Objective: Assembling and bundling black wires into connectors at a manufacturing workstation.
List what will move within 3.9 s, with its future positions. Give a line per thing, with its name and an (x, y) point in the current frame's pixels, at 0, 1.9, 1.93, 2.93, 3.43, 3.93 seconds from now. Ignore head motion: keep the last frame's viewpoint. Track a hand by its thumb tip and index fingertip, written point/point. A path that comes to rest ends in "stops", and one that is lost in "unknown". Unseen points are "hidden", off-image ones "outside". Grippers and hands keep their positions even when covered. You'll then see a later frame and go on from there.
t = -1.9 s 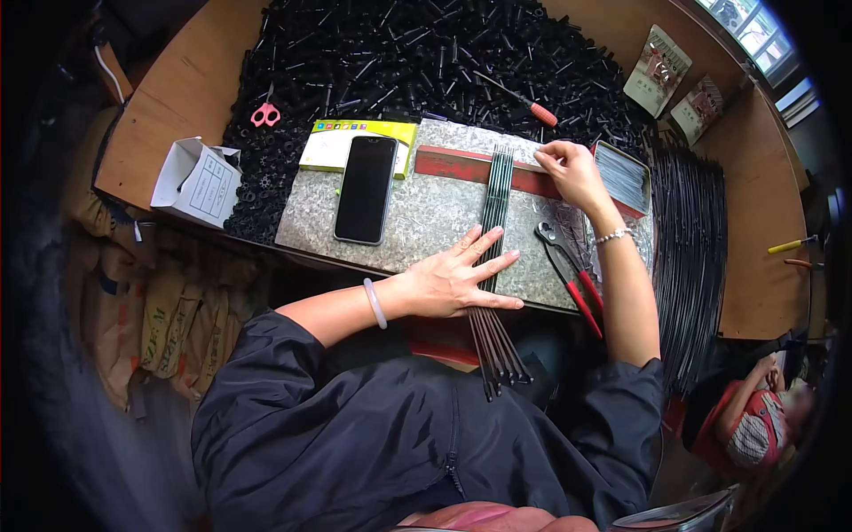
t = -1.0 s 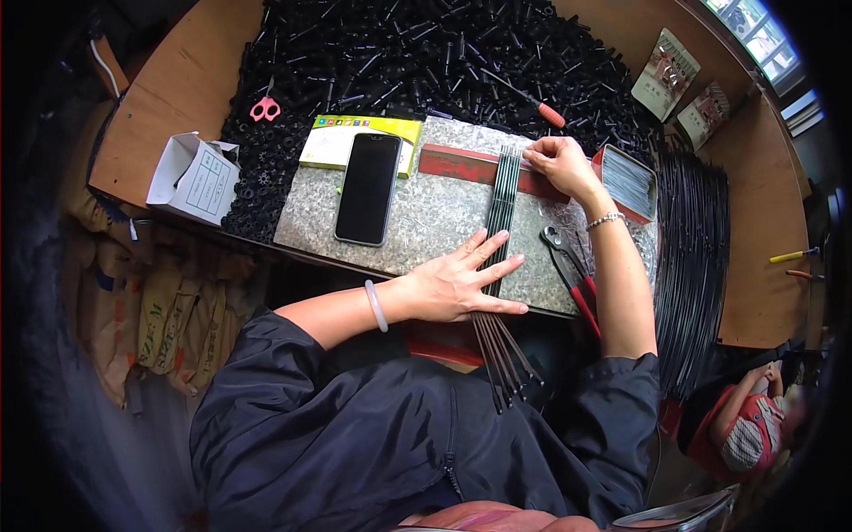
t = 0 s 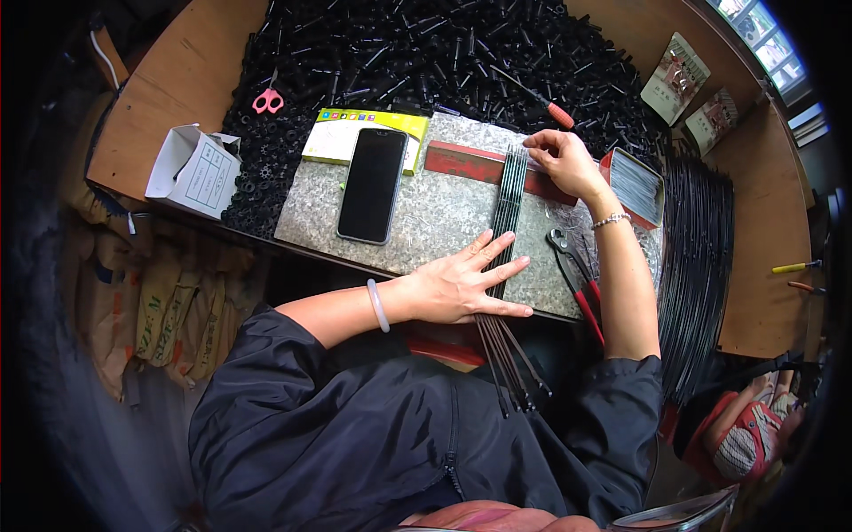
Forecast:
bundle of black metal ribs: (495, 279) (497, 276) (497, 276) (502, 285) (504, 322) (504, 317)
thin silver tie wire: (522, 156) (519, 155) (519, 155) (519, 177) stops
left hand: (487, 309)/(533, 311) (485, 315)/(535, 309) (485, 315)/(535, 309) (525, 379)/(573, 338) (538, 378)/(581, 364) (526, 390)/(560, 371)
right hand: (531, 152)/(529, 150) (531, 149)/(526, 148) (530, 149)/(525, 147) (662, 184)/(662, 181) (586, 399)/(592, 407) (577, 403)/(587, 404)

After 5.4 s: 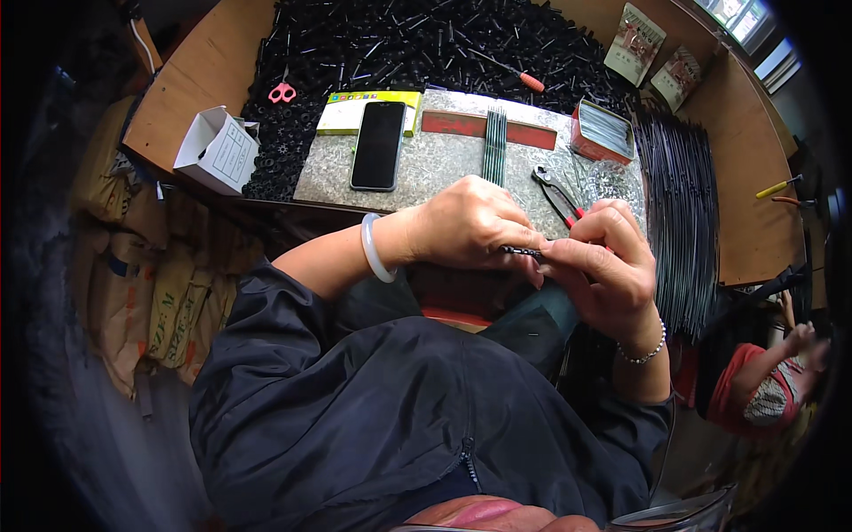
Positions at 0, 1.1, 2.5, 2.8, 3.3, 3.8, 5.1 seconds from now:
bundle of black metal ribs: (494, 186) (489, 201) (502, 282) (494, 297) (495, 300) (496, 286) (468, 358)
thin silver tie wire: (497, 116) (497, 116) hidden hidden (518, 252) hidden (510, 283)
thin silver tie wire: (530, 251) (549, 245) hidden hidden (511, 241) (518, 242) (500, 274)
left hand: (522, 270)/(534, 244) (469, 262)/(532, 199) (566, 308)/(610, 210) (537, 306)/(580, 198) (434, 94)/(439, 80) (482, 60)/(480, 52) (447, 235)/(466, 246)
right hand: (547, 266)/(551, 249) (506, 279)/(539, 200) (463, 295)/(459, 289) (500, 288)/(473, 270) (503, 260)/(477, 272) (499, 250)/(475, 261) (493, 302)/(482, 303)

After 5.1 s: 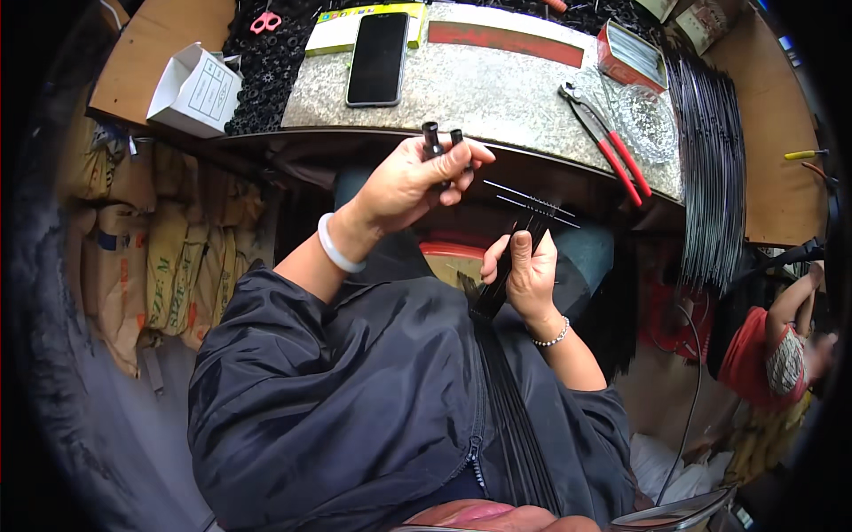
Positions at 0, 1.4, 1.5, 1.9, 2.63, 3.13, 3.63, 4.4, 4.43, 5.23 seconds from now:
large black plastic connector: (433, 146) (471, 161) (470, 162) (469, 164) (469, 166) (451, 183) (458, 188) (468, 174) stops
slim black plastic connector: (457, 141) (509, 167) (509, 167) (513, 172) (515, 174) (519, 183) (518, 183) (518, 179) (518, 181) (524, 189)
left hand: (468, 146)/(490, 162) (505, 168)/(522, 169) (505, 168)/(521, 171) (511, 179)/(525, 166) (512, 181)/(525, 180) (485, 185)/(513, 178) (510, 214)/(519, 182) (505, 204)/(519, 187) (505, 205)/(518, 189) (505, 212)/(511, 201)
right hand: (523, 231)/(508, 233) (519, 230)/(501, 234) (518, 229)/(500, 234) (518, 230)/(500, 233) (520, 229)/(499, 233) (514, 228)/(492, 211) (516, 228)/(500, 219) (531, 229)/(491, 226) (530, 228)/(489, 226) (540, 231)/(483, 241)

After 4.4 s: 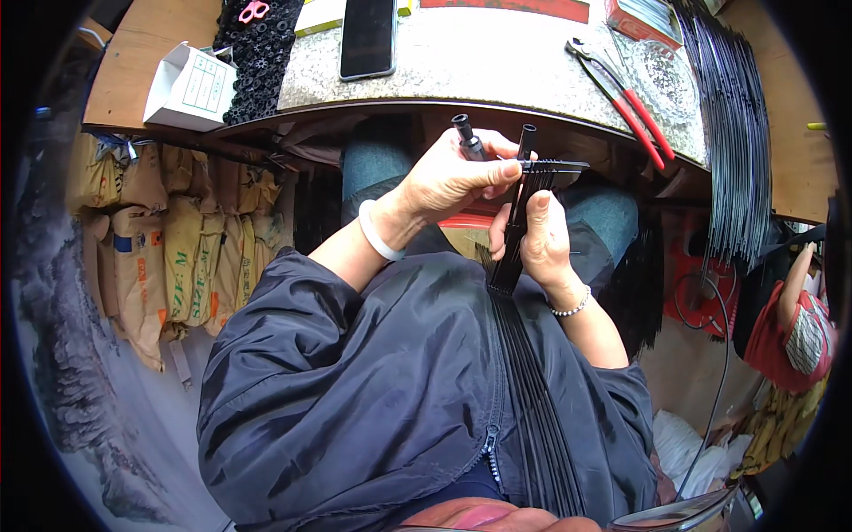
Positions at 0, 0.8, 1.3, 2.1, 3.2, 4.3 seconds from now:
large black plastic connector: (470, 140) (473, 144) (468, 146) (540, 113) (531, 108) (552, 139)
left hand: (512, 170)/(527, 153) (513, 178)/(520, 166) (512, 174)/(519, 165) (542, 103)/(558, 108) (535, 131)/(546, 134) (531, 198)/(555, 156)
right hand: (542, 195)/(499, 195) (552, 198)/(493, 211) (549, 185)/(488, 216) (545, 181)/(500, 222) (544, 180)/(498, 221) (558, 196)/(512, 231)

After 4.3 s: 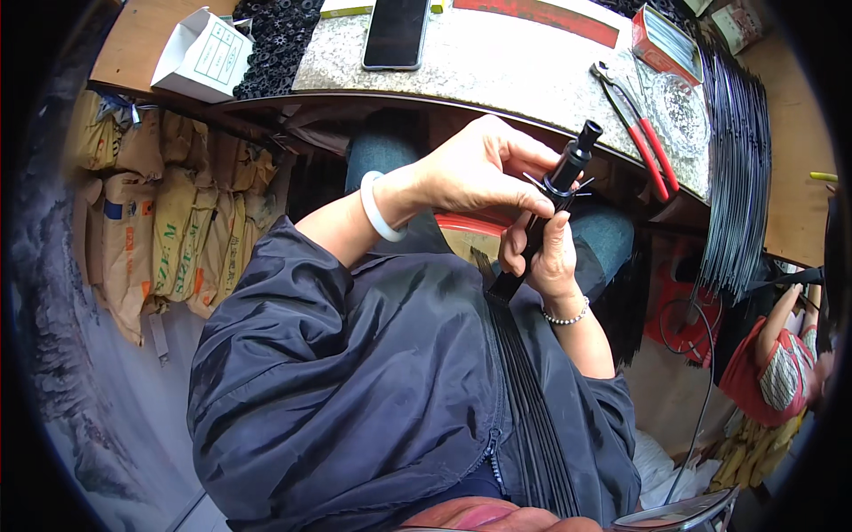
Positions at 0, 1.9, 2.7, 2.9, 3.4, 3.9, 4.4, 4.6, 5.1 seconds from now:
bundle of black metal ribs: (505, 287) (510, 160) (513, 155) (515, 156) (513, 149) (513, 148) (516, 145) (521, 145) (503, 120)
large black plastic connector: (571, 161) (574, 86) (561, 78) (561, 82) (550, 82) (545, 78) (547, 88) (551, 91) (522, 46)
thin silver tie wire: (558, 193) (563, 130) (554, 128) (552, 127) (545, 123) (546, 125) (546, 128) (546, 129) (523, 93)
left hand: (544, 215)/(571, 177) (551, 130)/(555, 103) (550, 126)/(545, 90) (545, 133)/(543, 97) (545, 128)/(539, 96) (537, 124)/(544, 102) (535, 135)/(548, 105) (531, 128)/(555, 108) (548, 140)/(575, 96)
right hand: (567, 215)/(517, 243) (557, 157)/(544, 157) (548, 151)/(547, 140) (543, 145)/(535, 134) (546, 152)/(544, 145) (543, 153)/(549, 142) (549, 144)/(541, 144) (551, 142)/(546, 143) (461, 173)/(477, 175)

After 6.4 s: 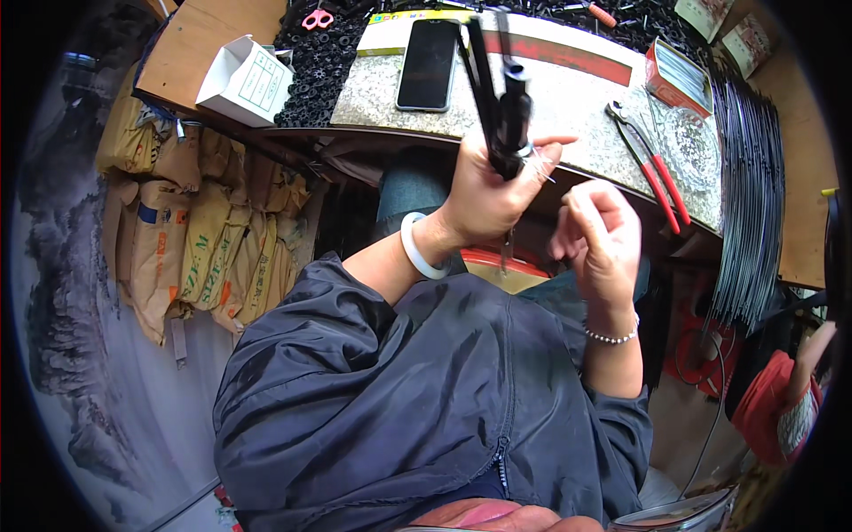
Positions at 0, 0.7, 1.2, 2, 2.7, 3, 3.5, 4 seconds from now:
bundle of black metal ribs: (501, 146) (484, 131) (489, 144) (483, 161) (486, 161) (500, 162) (518, 163) (528, 178)
red-handled pincers: (648, 161) (620, 193) (574, 216) (551, 262) (565, 234) (580, 226) (639, 167) (627, 152)
large black plastic connector: (513, 117) (496, 77) (499, 95) (495, 124) (503, 127) (530, 132) (542, 129) (554, 148)
thin silver tie wire: (527, 156) (504, 115) (514, 139) (508, 169) (513, 168) (520, 166) (535, 168) (544, 181)
left hand: (555, 153)/(569, 141) (529, 117)/(541, 121) (539, 141)/(553, 129) (536, 170)/(557, 150) (525, 178)/(551, 152) (531, 172)/(550, 155) (564, 169)/(575, 149) (568, 200)/(579, 186)
right hand: (579, 192)/(575, 199) (625, 240)/(642, 203) (600, 293)/(617, 283) (573, 339)/(553, 296) (588, 282)/(580, 274) (607, 266)/(621, 257) (554, 204)/(570, 177) (545, 201)/(556, 183)

